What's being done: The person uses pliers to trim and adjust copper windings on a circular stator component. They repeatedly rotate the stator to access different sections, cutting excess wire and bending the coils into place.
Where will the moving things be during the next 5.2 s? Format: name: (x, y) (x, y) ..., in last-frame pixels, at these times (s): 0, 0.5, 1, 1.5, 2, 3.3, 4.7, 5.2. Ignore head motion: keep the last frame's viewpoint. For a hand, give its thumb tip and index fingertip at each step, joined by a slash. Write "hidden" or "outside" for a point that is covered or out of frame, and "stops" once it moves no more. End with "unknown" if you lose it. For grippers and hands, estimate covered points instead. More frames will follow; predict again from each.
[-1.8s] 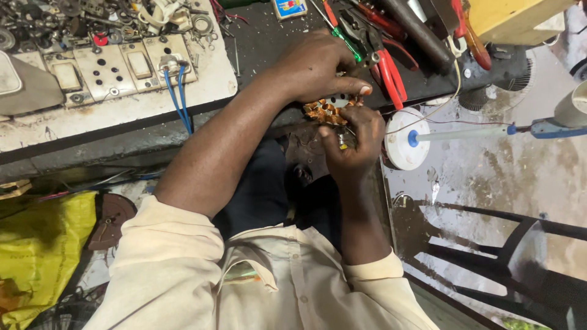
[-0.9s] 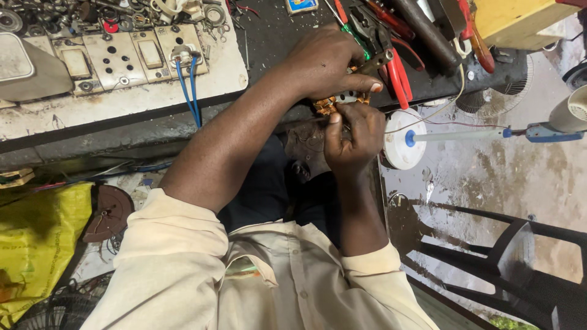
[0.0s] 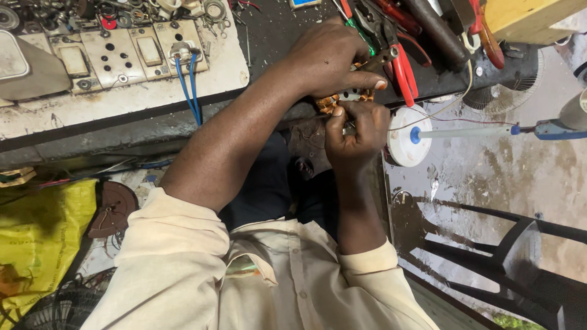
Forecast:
right hand: (340, 108)/(344, 103) (322, 122)/(347, 107) (329, 120)/(353, 108) (329, 119)/(348, 111) (336, 120)/(347, 110) (332, 119)/(346, 111) stops

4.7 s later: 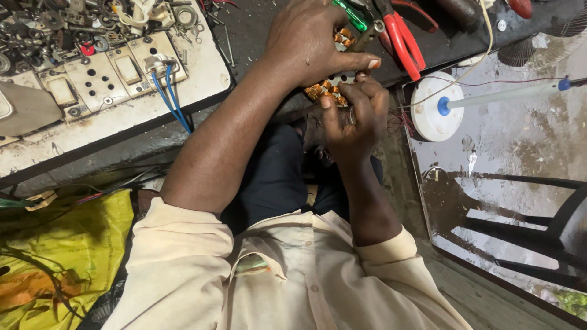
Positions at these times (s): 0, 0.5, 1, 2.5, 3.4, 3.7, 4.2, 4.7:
right hand: (324, 98)/(339, 87) (325, 96)/(340, 89) (334, 107)/(352, 82) (326, 97)/(345, 85) (325, 102)/(346, 85) (329, 115)/(356, 94) (327, 116)/(339, 99) (343, 125)/(380, 105)

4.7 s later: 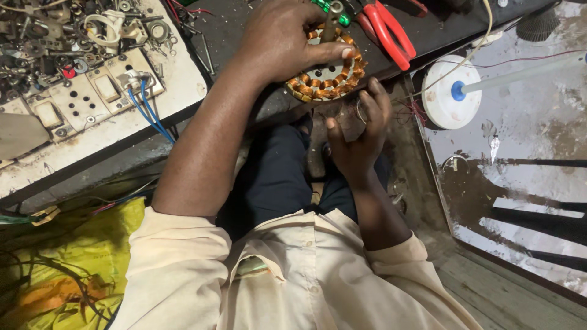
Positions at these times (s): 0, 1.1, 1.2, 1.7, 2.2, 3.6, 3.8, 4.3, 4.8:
right hand: (332, 119)/(366, 95) (351, 99)/(357, 85) (350, 98)/(353, 85) (353, 95)/(354, 86) (351, 98)/(350, 86) (320, 112)/(320, 97) (324, 112)/(325, 95) (313, 120)/(320, 98) (308, 128)/(319, 103)

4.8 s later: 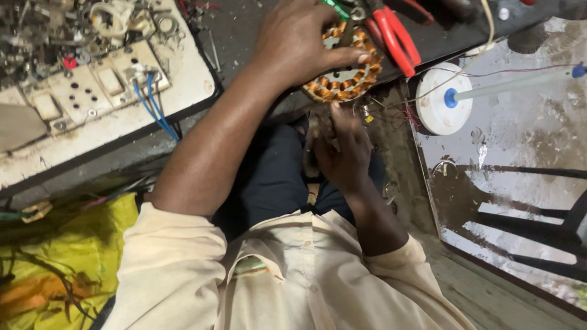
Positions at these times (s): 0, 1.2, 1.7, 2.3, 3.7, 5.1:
copper-wound circular stator: (343, 66) (361, 61) (358, 58) (361, 65) (360, 71) (349, 66)
red-handled cutting pliers: (392, 32) (396, 19) (443, 98) (348, 149) (381, 147) (373, 126)
left hand: (364, 63)/(335, 25) (381, 42)/outside (377, 35)/outside (377, 36)/outside (375, 49)/(374, 20) (380, 45)/(376, 42)
right hand: (320, 130)/(334, 105) (396, 48)/(428, 8) (425, 119)/(432, 93) (348, 161)/(337, 156) (386, 161)/(373, 153) (379, 142)/(369, 143)

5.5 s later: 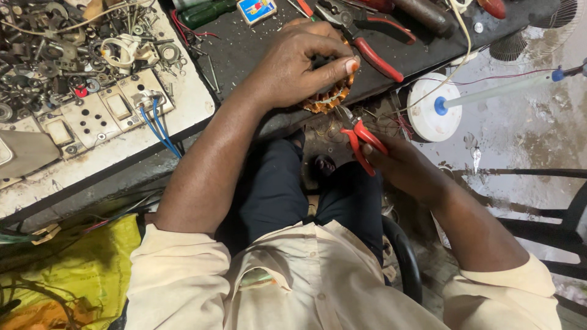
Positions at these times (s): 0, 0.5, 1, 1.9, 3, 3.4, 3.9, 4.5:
copper-wound circular stator: (327, 86) (325, 87) (325, 88) (329, 86) (319, 89) stops
red-handled cutting pliers: (360, 136) (362, 136) (364, 134) (342, 141) (325, 143) (329, 151) (327, 150) (330, 144)
left hand: (353, 67)/(349, 60) (353, 67)/(347, 60) (355, 70)/(348, 60) (351, 75)/(347, 69) (348, 70)/(340, 67) (346, 58)/(333, 67) (344, 50)/(334, 65) (347, 42)/(331, 67)
right hand: (366, 151)/(358, 153) (367, 147)/(358, 151) (361, 143)/(359, 156) (338, 158)/(333, 157) (313, 156)/(312, 145) (317, 170)/(315, 159) (314, 169)/(312, 162) (318, 151)/(318, 141)

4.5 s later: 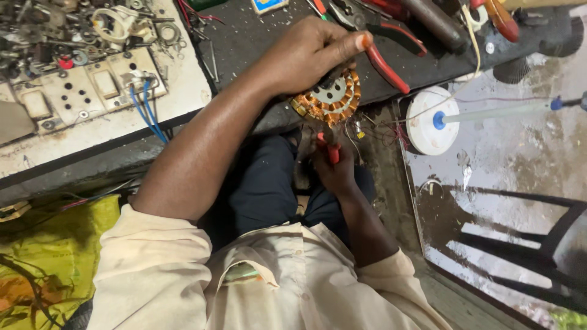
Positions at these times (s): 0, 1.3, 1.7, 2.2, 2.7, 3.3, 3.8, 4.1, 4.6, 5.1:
copper-wound circular stator: (327, 92) (329, 94) (331, 92) (329, 100) (328, 106) (327, 99) (327, 91) (327, 90) (324, 90) (317, 87)
red-handled cutting pliers: (329, 144) (344, 156) (347, 156) (350, 158) (349, 162) (326, 161) (320, 151) (318, 146) (322, 160) (328, 173)
left hand: (366, 41)/(343, 65) (372, 59)/(355, 59) (373, 62)/(356, 62) (376, 87)/(361, 76) (382, 97)/(362, 83) (373, 70)/(351, 66) (364, 46)/(338, 64) (362, 42)/(334, 61) (355, 38)/(338, 50) (355, 58)/(338, 48)
right hand: (316, 150)/(317, 140) (346, 171)/(337, 172) (348, 173)/(340, 179) (357, 169)/(343, 171) (354, 170)/(339, 170) (310, 181)/(310, 166) (299, 159)/(302, 152) (301, 146)/(309, 138) (316, 172)/(314, 165) (325, 191)/(319, 178)

